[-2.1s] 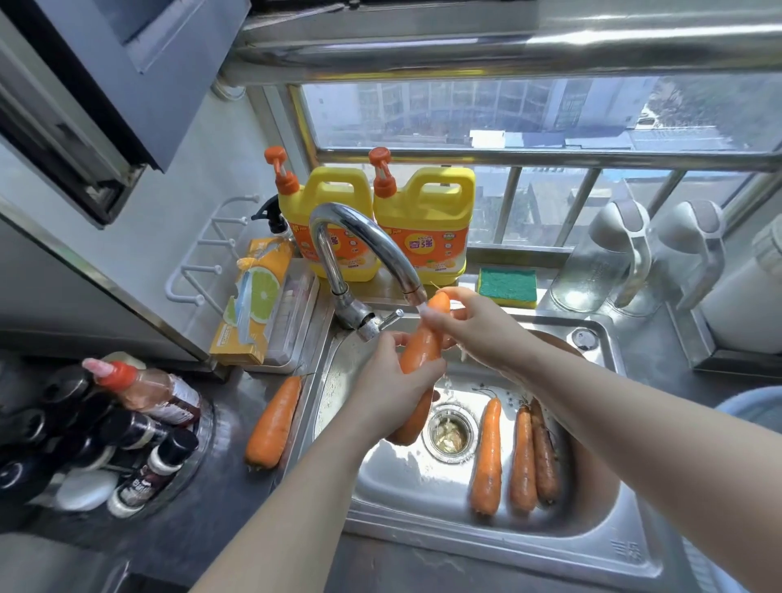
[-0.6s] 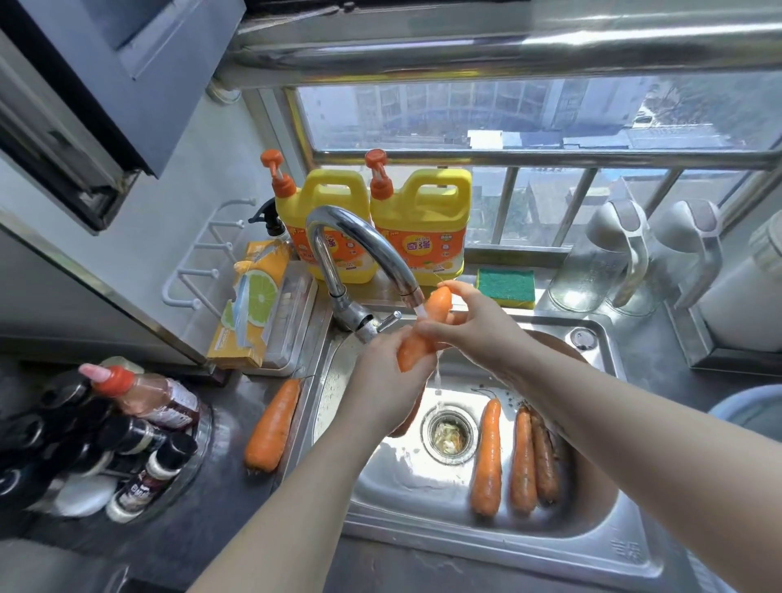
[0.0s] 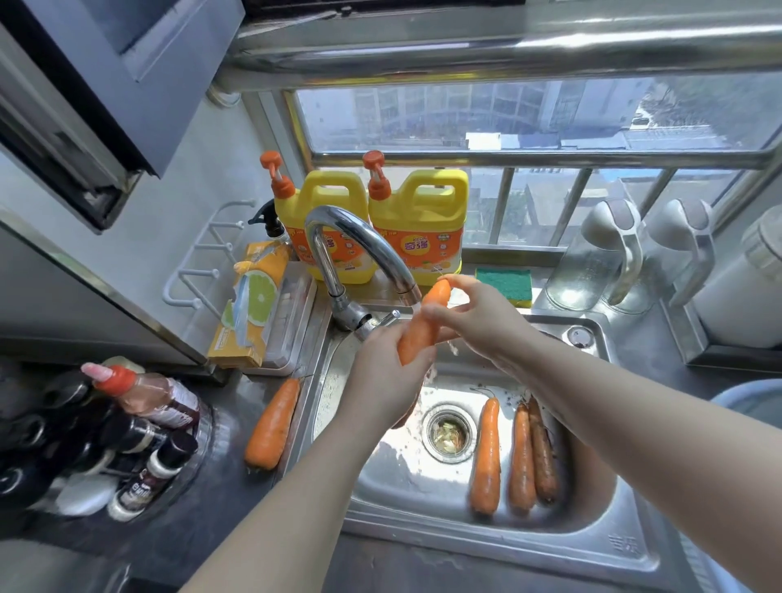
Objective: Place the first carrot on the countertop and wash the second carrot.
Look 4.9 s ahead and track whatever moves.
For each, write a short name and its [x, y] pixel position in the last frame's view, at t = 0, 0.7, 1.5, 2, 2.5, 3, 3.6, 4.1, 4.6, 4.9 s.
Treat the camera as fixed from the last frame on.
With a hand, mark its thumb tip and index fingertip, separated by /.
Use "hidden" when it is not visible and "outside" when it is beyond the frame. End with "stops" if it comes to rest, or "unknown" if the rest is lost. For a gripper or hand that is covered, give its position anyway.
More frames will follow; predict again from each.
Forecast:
large orange carrot: [414, 348] [415, 369] [418, 360] [412, 354] [419, 360] [418, 370] [407, 369] [399, 359] stops
left hand: [434, 347]/[431, 330] [419, 349]/[419, 334] [434, 358]/[436, 334] [422, 355]/[428, 325] [435, 364]/[436, 341] [437, 366]/[417, 340] [424, 366]/[413, 339] [415, 362]/[413, 326] [415, 365]/[411, 330] [412, 367]/[408, 334]
right hand: [417, 313]/[429, 293] [415, 319]/[431, 300] [409, 334]/[442, 281] [416, 335]/[436, 276] [399, 343]/[440, 282] [414, 343]/[425, 300] [414, 324]/[428, 310] [428, 342]/[433, 318] [411, 319]/[424, 325] [407, 328]/[418, 320]

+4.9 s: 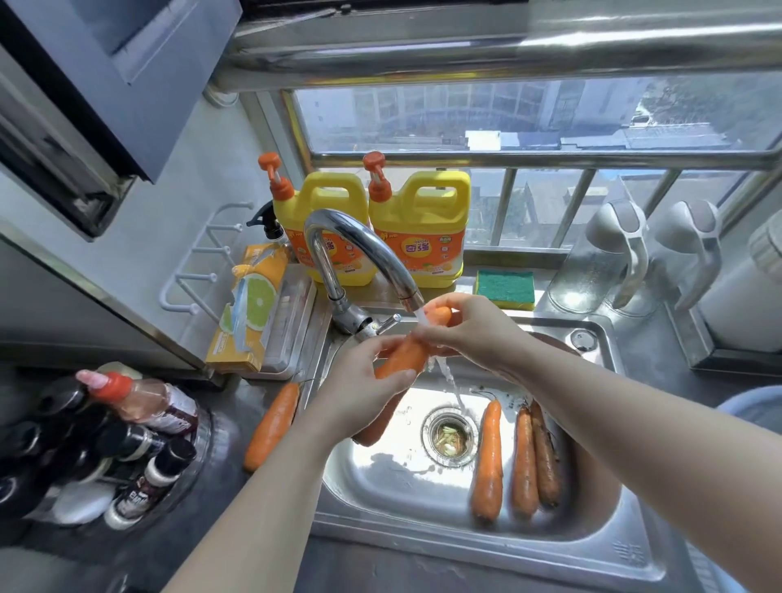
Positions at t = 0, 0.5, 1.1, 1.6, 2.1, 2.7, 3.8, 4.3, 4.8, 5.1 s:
large orange carrot: [401, 370] [408, 371] [406, 365] [409, 377] [401, 403] [394, 404] [396, 394] [397, 395] [397, 390] [396, 386]
left hand: [414, 373]/[409, 339] [423, 368]/[413, 337] [422, 365]/[411, 330] [425, 377]/[412, 345] [414, 396]/[411, 375] [408, 395]/[412, 372] [410, 389]/[408, 363] [417, 392]/[409, 362] [412, 388]/[408, 357] [413, 386]/[409, 352]
right hand: [409, 333]/[419, 324] [427, 340]/[424, 325] [416, 332]/[418, 325] [423, 317]/[418, 332] [422, 320]/[417, 353] [425, 337]/[413, 348] [414, 317]/[414, 334] [428, 322]/[420, 333] [427, 327]/[420, 339] [430, 333]/[418, 339]

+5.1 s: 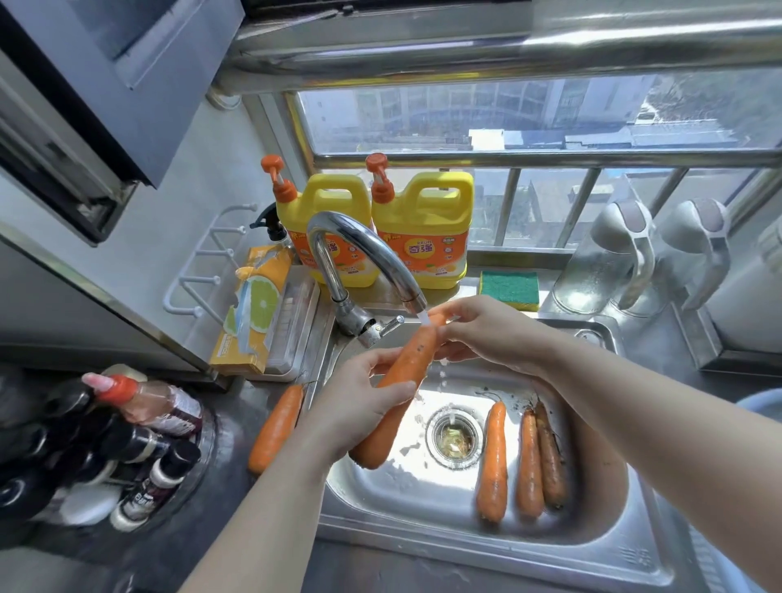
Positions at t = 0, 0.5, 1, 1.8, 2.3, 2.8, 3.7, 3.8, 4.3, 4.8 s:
large orange carrot: [400, 389] [400, 386] [400, 385] [404, 387] [412, 371] [413, 367] [414, 378] [415, 380] [410, 385] [416, 389]
left hand: [417, 388]/[412, 355] [418, 386]/[411, 348] [418, 385]/[408, 349] [419, 380]/[408, 350] [427, 368]/[417, 336] [432, 362]/[415, 329] [432, 379]/[420, 345] [432, 383]/[421, 349] [426, 386]/[416, 354] [433, 386]/[429, 356]
right hand: [434, 335]/[421, 341] [435, 338]/[422, 333] [437, 342]/[420, 329] [414, 335]/[416, 330] [424, 341]/[426, 323] [432, 346]/[421, 308] [419, 349]/[426, 326] [421, 334]/[428, 330] [422, 350]/[426, 333] [438, 331]/[438, 342]

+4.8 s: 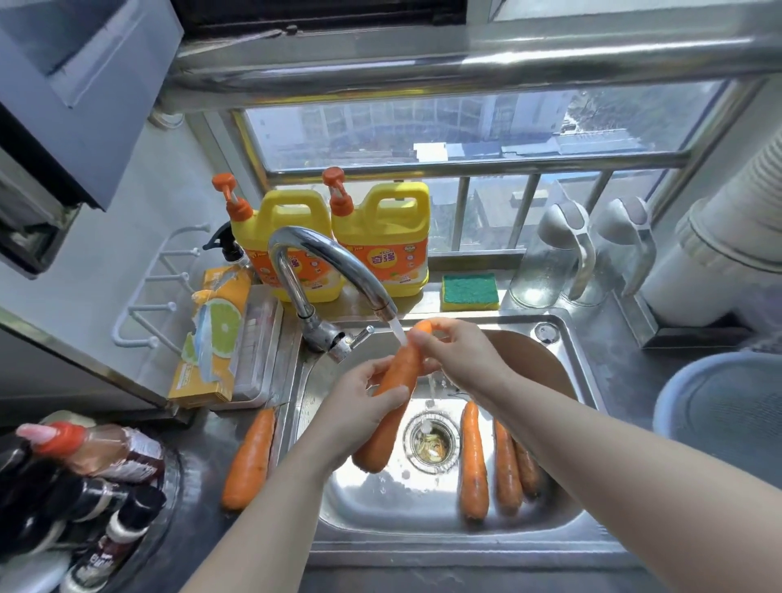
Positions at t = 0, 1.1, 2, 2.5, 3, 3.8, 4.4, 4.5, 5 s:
large orange carrot: [393, 396] [379, 405] [389, 387] [394, 380] [396, 381] [405, 374] [411, 380] [405, 385] [403, 382]
left hand: [410, 391]/[402, 362] [392, 387]/[406, 373] [409, 346]/[419, 354] [408, 351]/[427, 347] [410, 358]/[428, 350] [415, 404]/[412, 345] [403, 366]/[422, 366] [393, 369]/[414, 366] [389, 364]/[411, 366]
right hand: [409, 336]/[410, 347] [398, 360]/[400, 362] [408, 326]/[411, 338] [408, 320]/[413, 331] [410, 323]/[415, 330] [416, 314]/[428, 325] [407, 367]/[421, 328] [414, 365]/[418, 334] [403, 366]/[412, 325]

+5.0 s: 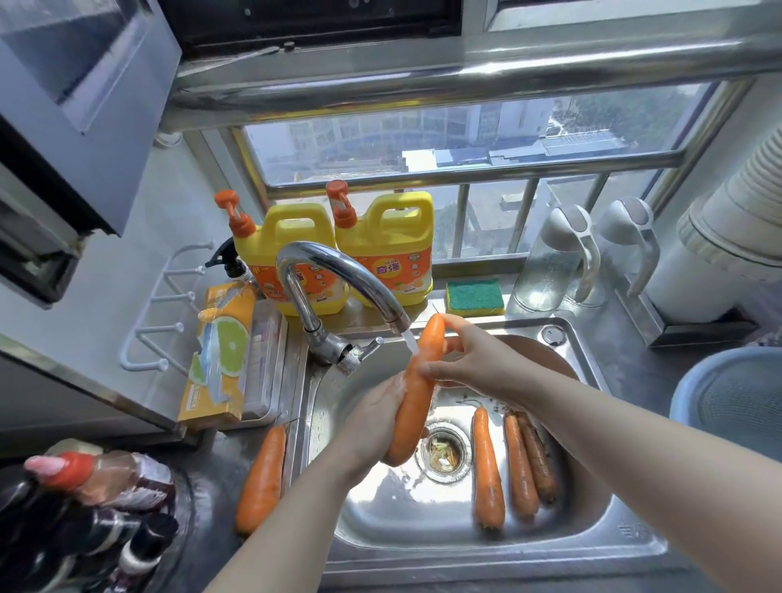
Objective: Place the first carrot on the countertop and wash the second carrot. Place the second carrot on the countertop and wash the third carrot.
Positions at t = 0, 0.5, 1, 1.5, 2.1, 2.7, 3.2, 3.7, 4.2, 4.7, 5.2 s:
large orange carrot: [417, 393] [412, 411] [411, 412] [413, 417] [383, 424] [422, 392] [352, 416] [227, 476] [233, 474] [215, 497] [215, 497]
left hand: [401, 375]/[424, 376] [440, 432]/[421, 402] [431, 433]/[413, 389] [424, 404]/[423, 386] [386, 392]/[416, 397] [423, 379]/[426, 378] [363, 433]/[350, 409] [242, 490]/[227, 479] [247, 485]/[215, 478] [384, 462]/[379, 435] [392, 477]/[390, 453]
right hand: [416, 377]/[423, 335] [410, 375]/[418, 359] [411, 346]/[407, 367] [431, 329]/[421, 352] [410, 323]/[411, 357] [440, 323]/[443, 353] [420, 390]/[413, 397] [363, 428]/[369, 452] [370, 443]/[374, 458] [500, 485]/[482, 492] [483, 506]/[480, 506]

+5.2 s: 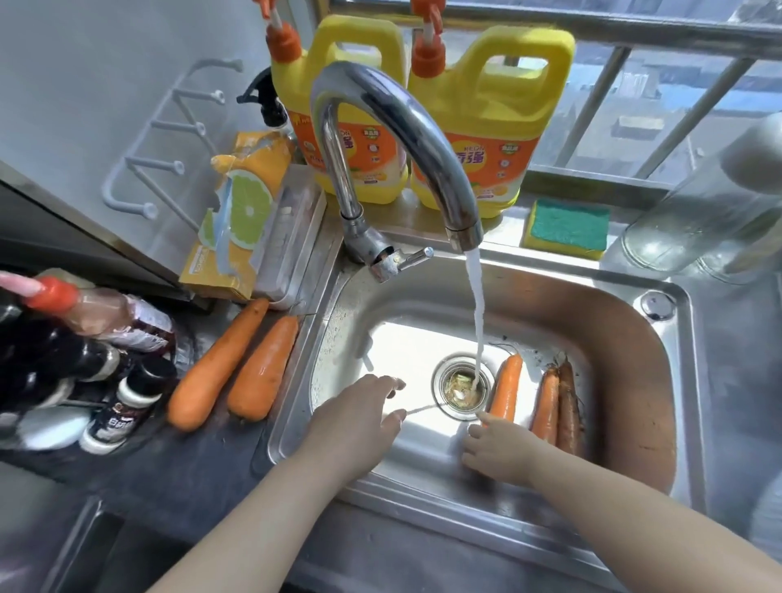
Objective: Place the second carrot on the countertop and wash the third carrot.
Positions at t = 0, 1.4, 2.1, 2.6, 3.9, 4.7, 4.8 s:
slender orange carrot: [502, 406] [464, 353] [465, 326] [460, 345] [449, 346] [447, 333] [455, 319]
left hand: [401, 407]/[405, 380] [497, 333]/[473, 268] [475, 341]/[459, 289] [477, 347]/[467, 291] [472, 335]/[468, 287] [467, 328]/[458, 277] [469, 327]/[462, 274]
right hand: [488, 453]/[485, 451] [463, 277]/[480, 260] [466, 273]/[457, 307] [473, 286]/[462, 290] [451, 291]/[452, 286] [456, 294]/[449, 281] [450, 291]/[454, 279]

